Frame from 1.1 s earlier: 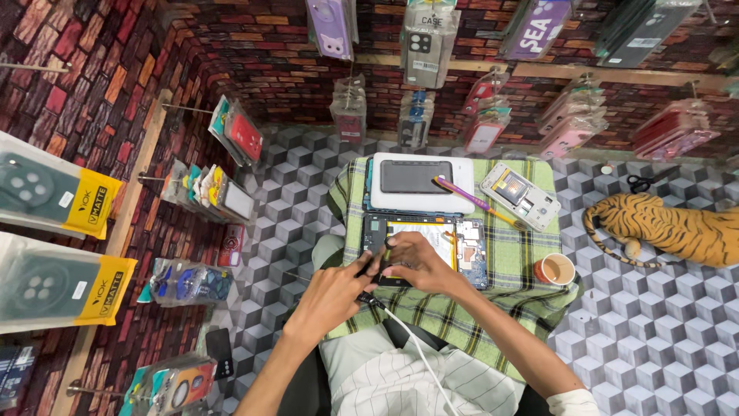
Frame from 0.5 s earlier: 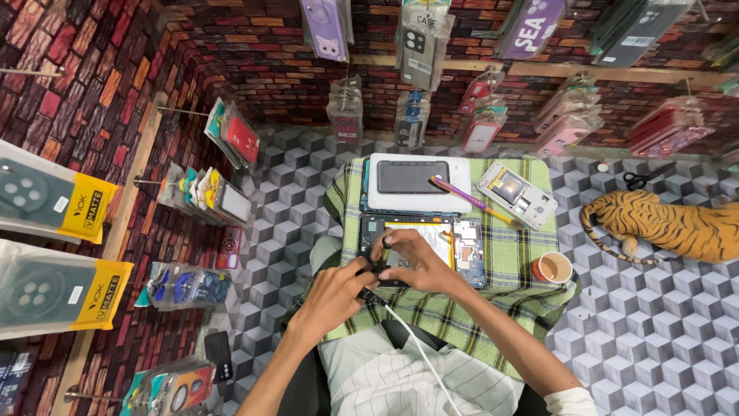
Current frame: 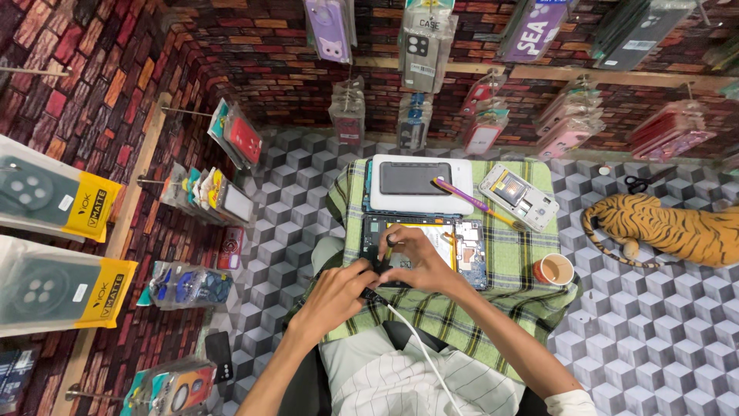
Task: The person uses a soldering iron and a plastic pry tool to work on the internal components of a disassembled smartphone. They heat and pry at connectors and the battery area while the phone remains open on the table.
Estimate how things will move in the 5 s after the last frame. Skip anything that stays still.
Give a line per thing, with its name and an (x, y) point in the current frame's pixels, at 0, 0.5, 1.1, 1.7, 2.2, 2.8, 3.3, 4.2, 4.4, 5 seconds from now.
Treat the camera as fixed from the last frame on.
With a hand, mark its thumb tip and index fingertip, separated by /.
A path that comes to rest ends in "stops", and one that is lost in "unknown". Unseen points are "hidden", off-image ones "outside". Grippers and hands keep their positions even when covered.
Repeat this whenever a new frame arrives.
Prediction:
black soldering iron with white cord: (367, 295) (358, 297) (367, 297) (371, 298) (374, 303) (378, 286) (410, 234) (406, 238) (389, 254) (337, 301)
black and yellow screwdriver-like pry tool: (387, 254) (389, 253) (388, 254) (404, 234) (406, 232) (439, 219) (516, 235) (536, 289) (535, 275) (430, 226)
left hand: (359, 294)/(371, 281) (350, 294)/(360, 285) (373, 291)/(373, 282) (366, 293)/(377, 283) (361, 290)/(371, 278) (379, 262)/(372, 262) (397, 211)/(398, 212) (394, 216)/(396, 218) (391, 232)/(399, 221) (376, 310)/(397, 276)
right hand: (382, 276)/(391, 240) (384, 273)/(390, 241) (388, 272)/(392, 239) (398, 251)/(420, 212) (399, 249)/(423, 209) (429, 232)/(467, 198) (491, 246)/(557, 224) (506, 294)/(577, 286) (505, 279)/(579, 272) (420, 239)/(449, 203)

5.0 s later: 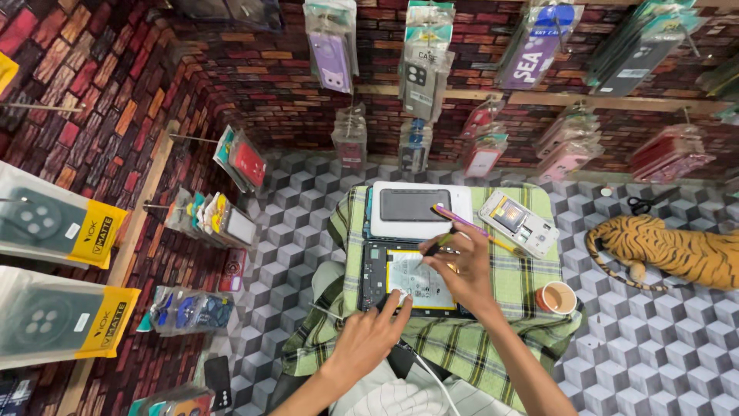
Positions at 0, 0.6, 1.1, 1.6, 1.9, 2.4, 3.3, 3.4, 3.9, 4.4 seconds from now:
black soldering iron with white cord: (344, 322) (350, 325) (356, 326) (358, 322) (358, 323) (359, 321) (354, 310) (353, 309) (387, 319) (365, 295)
black and yellow screwdriver-like pry tool: (436, 247) (404, 236) (406, 237) (406, 239) (405, 239) (403, 241) (388, 241) (382, 239) (390, 237) (391, 238)
left hand: (383, 332)/(404, 297) (390, 325)/(404, 296) (395, 324)/(408, 294) (397, 323)/(409, 291) (396, 321)/(408, 292) (395, 321)/(409, 291) (394, 308)/(407, 284) (393, 307)/(408, 282) (378, 318)/(394, 285) (384, 307)/(369, 285)
right hand: (427, 260)/(455, 225) (398, 250)/(413, 212) (403, 246)/(418, 213) (399, 250)/(412, 217) (400, 250)/(411, 219) (399, 251)/(409, 217) (385, 251)/(381, 218) (378, 254)/(376, 215) (377, 248)/(381, 209) (377, 250)/(384, 209)

